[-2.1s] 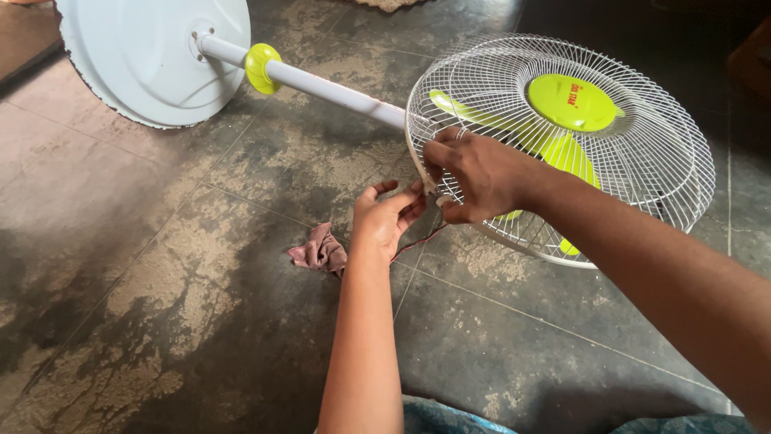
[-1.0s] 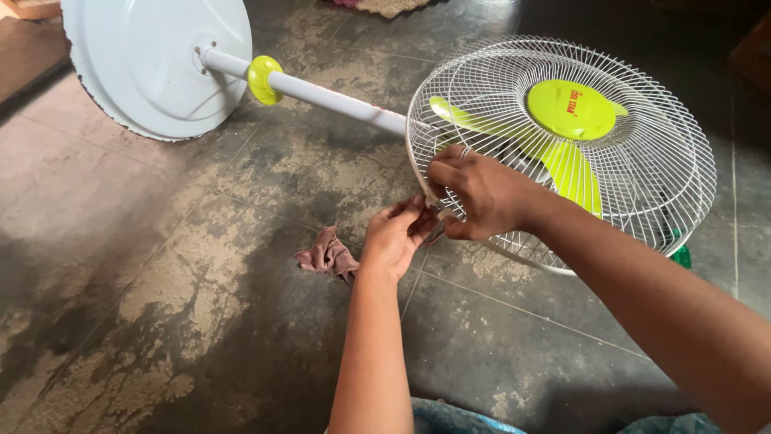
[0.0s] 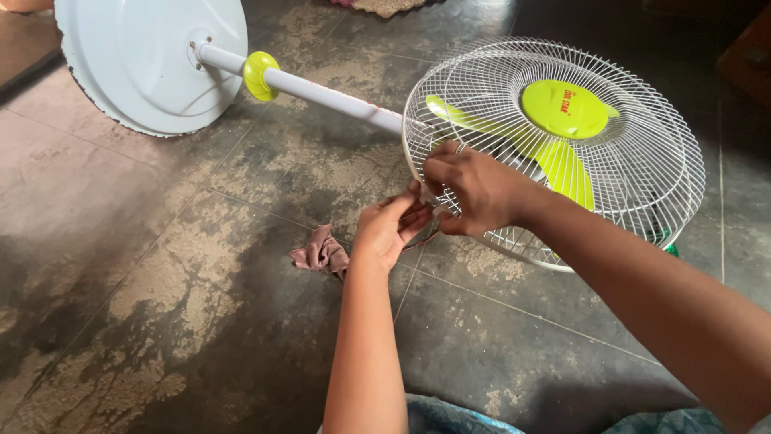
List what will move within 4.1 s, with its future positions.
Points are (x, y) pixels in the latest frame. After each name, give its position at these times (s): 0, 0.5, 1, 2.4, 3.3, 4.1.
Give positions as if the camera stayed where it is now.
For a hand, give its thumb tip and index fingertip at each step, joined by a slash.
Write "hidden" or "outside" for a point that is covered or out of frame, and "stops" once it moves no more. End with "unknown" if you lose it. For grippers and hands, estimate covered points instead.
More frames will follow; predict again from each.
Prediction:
left hand: (410, 192)/(418, 192) (413, 197)/(421, 197) (414, 196)/(420, 198) (411, 195)/(412, 193) (414, 193)/(420, 198) (414, 194)/(398, 191)

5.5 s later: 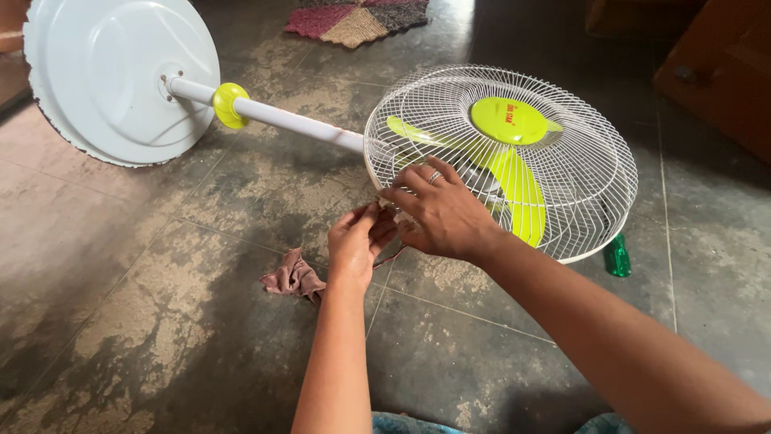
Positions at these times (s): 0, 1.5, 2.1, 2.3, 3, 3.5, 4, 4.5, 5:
white pedestal fan with lime green blades: (471, 148) (469, 155) (467, 155) (469, 154) (467, 158) (469, 157) (466, 155) (466, 150) (491, 151)
left hand: (372, 206)/(379, 204) (368, 198)/(374, 198) (374, 199)/(373, 195) (375, 198)/(374, 192) (362, 201)/(364, 199) (364, 187)/(362, 190) (357, 200)/(361, 200) (361, 219)/(364, 215) (400, 197)/(397, 177)
right hand: (405, 230)/(388, 193) (619, 159)/(652, 137) (620, 174)/(632, 149) (621, 172)/(635, 150) (620, 179)/(636, 153) (618, 180)/(635, 152) (607, 178)/(631, 147) (437, 248)/(429, 199) (465, 228)/(466, 180)

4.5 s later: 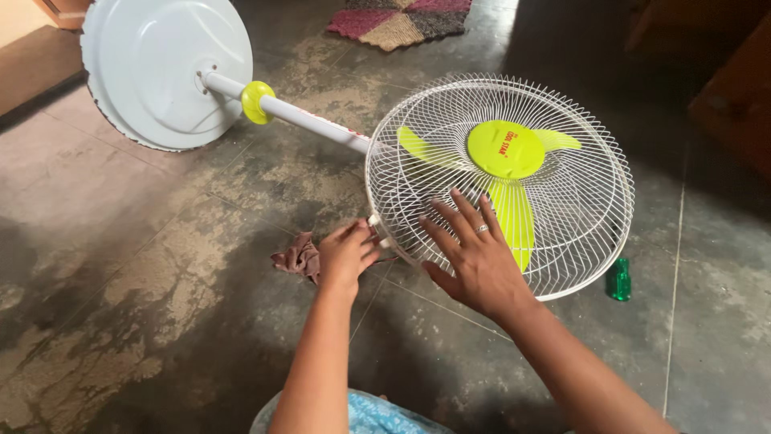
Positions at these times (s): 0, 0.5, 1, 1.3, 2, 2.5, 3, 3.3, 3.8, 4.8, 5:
white pedestal fan with lime green blades: (466, 172) (481, 179) (423, 188) (407, 183) (483, 179) (475, 172) stops
green-handled screwdriver: (619, 263) (619, 263) (619, 263) (589, 260) (540, 273) (430, 296) (415, 302) (416, 304) (416, 304) (412, 302) (411, 300)
left hand: (362, 226)/(367, 223) (392, 212)/(391, 193) (599, 232)/(592, 190) (602, 244)/(588, 193) (399, 205)/(399, 188) (382, 250)/(369, 212) (378, 234)/(375, 214) (383, 237)/(376, 217) (370, 222)/(376, 225) (379, 226)/(379, 232) (381, 226)/(383, 233)
right hand: (423, 265)/(420, 218) (448, 250)/(451, 205) (623, 212)/(623, 195) (569, 259)/(583, 240) (500, 269)/(500, 241) (440, 307)/(435, 290) (423, 307)/(419, 293) (418, 308)/(419, 293) (410, 308)/(416, 288) (417, 300)/(418, 296) (420, 298)/(413, 307)

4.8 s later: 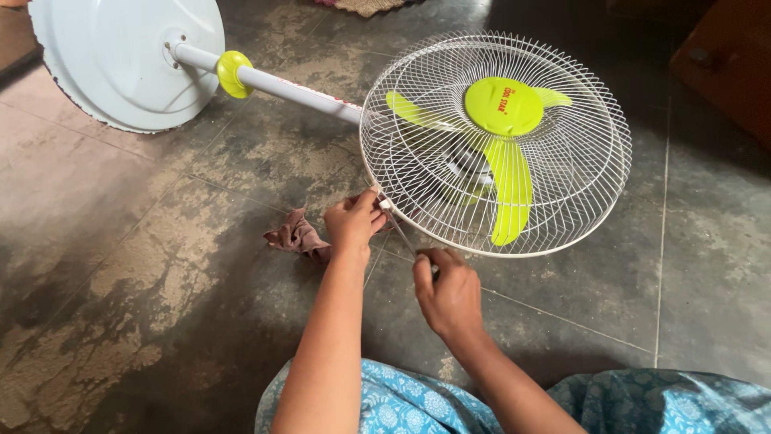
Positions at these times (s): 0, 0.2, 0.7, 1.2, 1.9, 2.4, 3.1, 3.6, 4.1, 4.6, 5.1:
green-handled screwdriver: (418, 256) (415, 255) (428, 247) (422, 257) (422, 218) (368, 180) (367, 178) (369, 173) stops
right hand: (420, 257)/(420, 253) (422, 256)/(415, 266) (423, 254)/(430, 248) (411, 262)/(426, 251) (418, 222)/(421, 203) (386, 199)/(374, 181) (386, 213)/(379, 177) (383, 211)/(374, 177) (385, 208)/(375, 176) stops

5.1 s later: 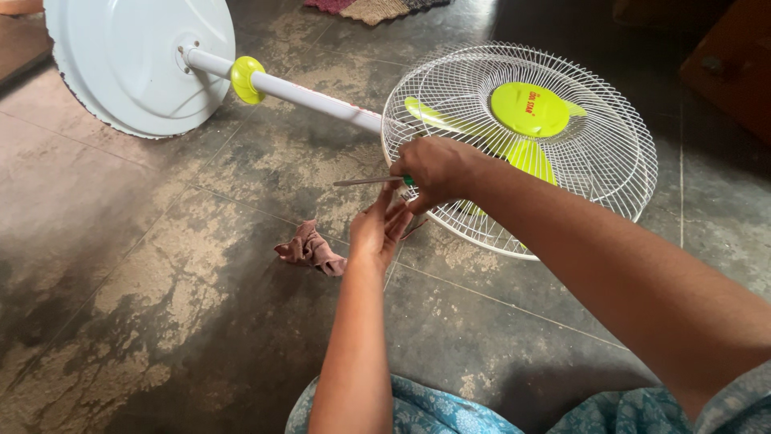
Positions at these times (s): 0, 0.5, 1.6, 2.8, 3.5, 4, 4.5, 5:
left hand: (388, 190)/(395, 199) (390, 197)/(379, 189) (389, 189)/(384, 187) (385, 191)/(384, 189) (386, 191)/(387, 191) (383, 192)/(385, 189) (390, 186)/(373, 186) (390, 187)/(373, 186)
right hand: (409, 213)/(398, 188) (414, 212)/(403, 186) (416, 208)/(412, 185) stops

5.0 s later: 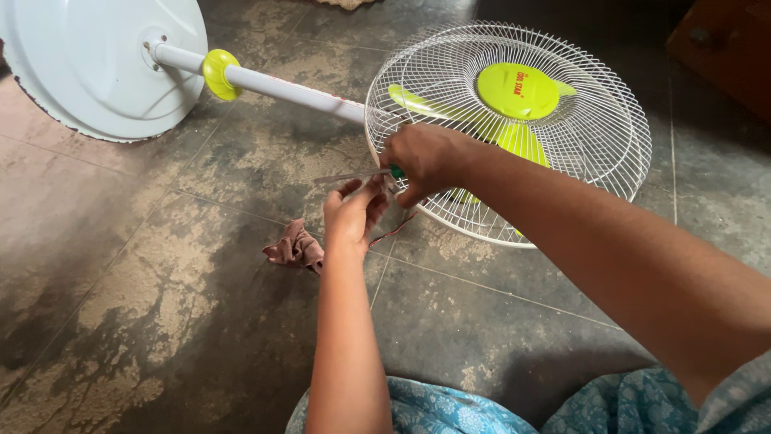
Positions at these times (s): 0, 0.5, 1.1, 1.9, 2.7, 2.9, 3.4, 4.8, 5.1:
green-handled screwdriver: (390, 171) (391, 172) (393, 173) (394, 176) (394, 173) (394, 168) (395, 173) (376, 229) (377, 228)
left hand: (376, 180)/(359, 180) (374, 184)/(358, 178) (380, 182)/(355, 178) (379, 183)/(363, 180) (377, 183)/(359, 181) (378, 183)/(359, 181) (380, 183)/(359, 179) (391, 176)/(387, 191) (389, 182)/(387, 193)

